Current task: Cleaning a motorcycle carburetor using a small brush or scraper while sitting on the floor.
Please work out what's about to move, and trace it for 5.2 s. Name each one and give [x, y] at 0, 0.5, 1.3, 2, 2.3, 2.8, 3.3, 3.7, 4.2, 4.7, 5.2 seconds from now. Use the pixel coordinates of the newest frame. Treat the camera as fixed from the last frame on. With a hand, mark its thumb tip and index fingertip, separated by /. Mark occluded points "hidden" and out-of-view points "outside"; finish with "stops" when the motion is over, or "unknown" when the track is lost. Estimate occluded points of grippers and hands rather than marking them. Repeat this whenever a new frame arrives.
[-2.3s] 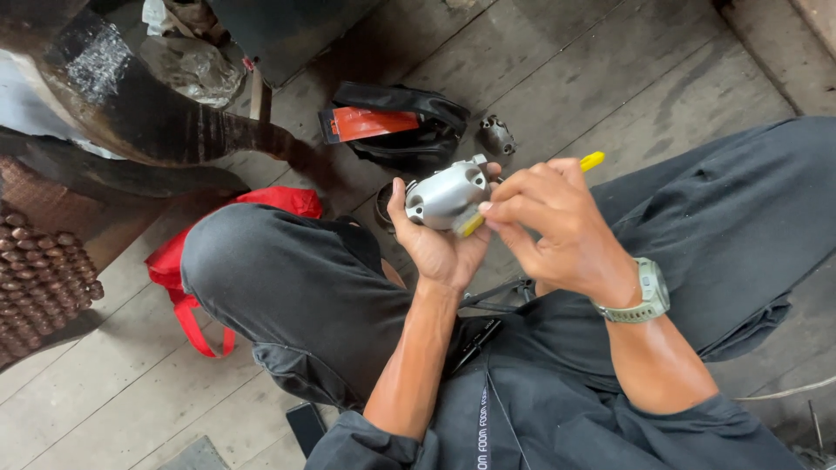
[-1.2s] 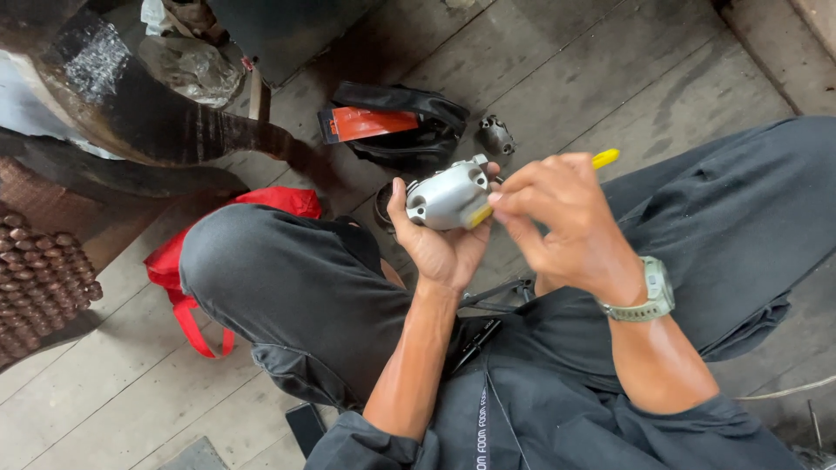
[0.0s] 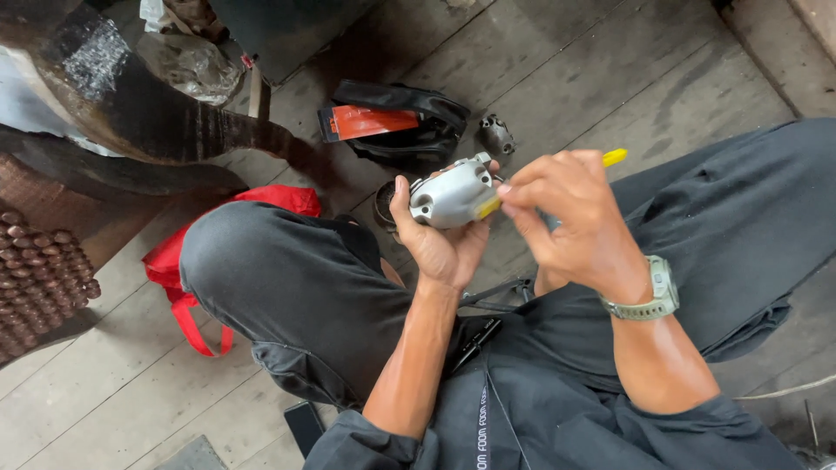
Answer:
silver metal engine part: [452, 195] [453, 192] [452, 190] [451, 190] [449, 189] [453, 191] [453, 198] [451, 195] [451, 190] [460, 173] [468, 179]
yellow toothbrush: [551, 183] [537, 194] [541, 191] [550, 184] [556, 178] [544, 189] [524, 207] [523, 207] [525, 197] [533, 195] [535, 195]
left hand: [390, 175]/[441, 175] [391, 176]/[445, 177] [392, 176]/[447, 177] [395, 180]/[446, 176] [391, 179]/[445, 172] [393, 184]/[447, 168] [395, 193]/[445, 167] [394, 193]/[441, 163] [404, 188]/[438, 162] [417, 169]/[441, 142] [432, 167]/[457, 145]
right hand: [501, 200]/[501, 204] [490, 211]/[494, 218] [493, 208]/[498, 213] [501, 198]/[504, 202] [501, 195]/[506, 200] [496, 202]/[497, 207] [483, 213]/[486, 221] [481, 211]/[484, 216] [482, 196]/[481, 200] [489, 189]/[491, 192] [497, 191]/[493, 186]

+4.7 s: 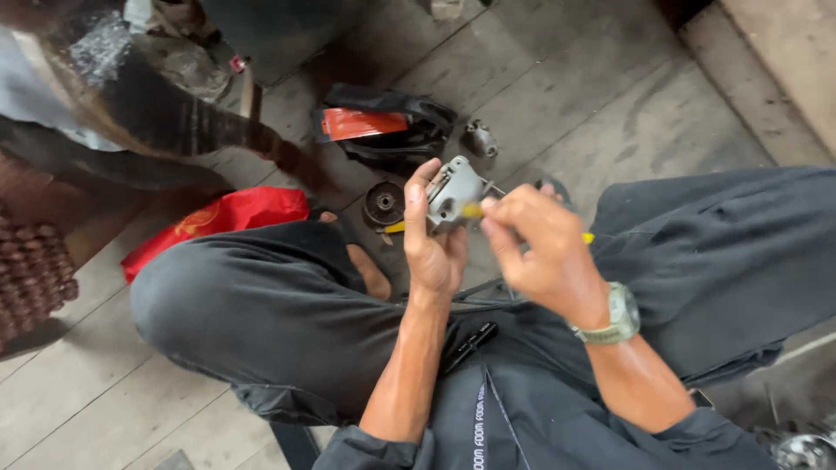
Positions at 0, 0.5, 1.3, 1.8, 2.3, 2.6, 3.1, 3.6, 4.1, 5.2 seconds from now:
silver metal engine part: [453, 196] [461, 200] [464, 208] [459, 211] [455, 215] stops
left hand: [411, 192]/[434, 164] [426, 189]/[450, 166] [427, 198]/[453, 177] [424, 199]/[452, 180] [412, 209]/[446, 182] [416, 208]/[447, 179] [414, 202]/[453, 183] stops

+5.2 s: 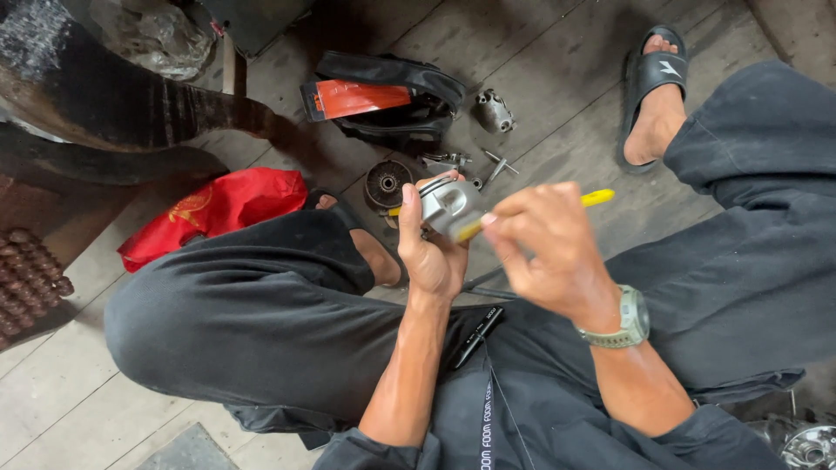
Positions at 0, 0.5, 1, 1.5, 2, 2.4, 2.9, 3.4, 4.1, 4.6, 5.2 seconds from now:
yellow toothbrush: [536, 214] [528, 216] [550, 204] [535, 215] [530, 216] [535, 212] [541, 207] [524, 218] [536, 210] [524, 218] [543, 207]

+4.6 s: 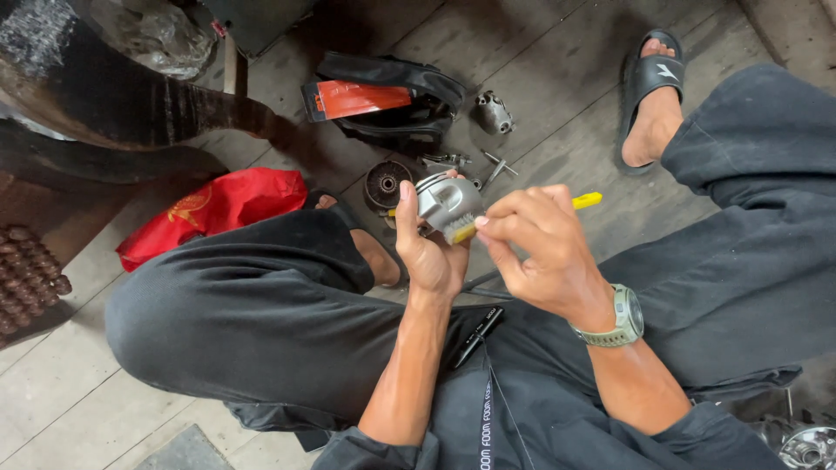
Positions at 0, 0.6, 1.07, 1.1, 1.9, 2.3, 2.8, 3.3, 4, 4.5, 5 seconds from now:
yellow toothbrush: [526, 217] [545, 206] [537, 212] [532, 213] [533, 212] [535, 211] [527, 217] stops
right hand: [482, 222]/[482, 230] [493, 211]/[495, 216] [488, 218]/[488, 223] [485, 220]/[486, 227] stops

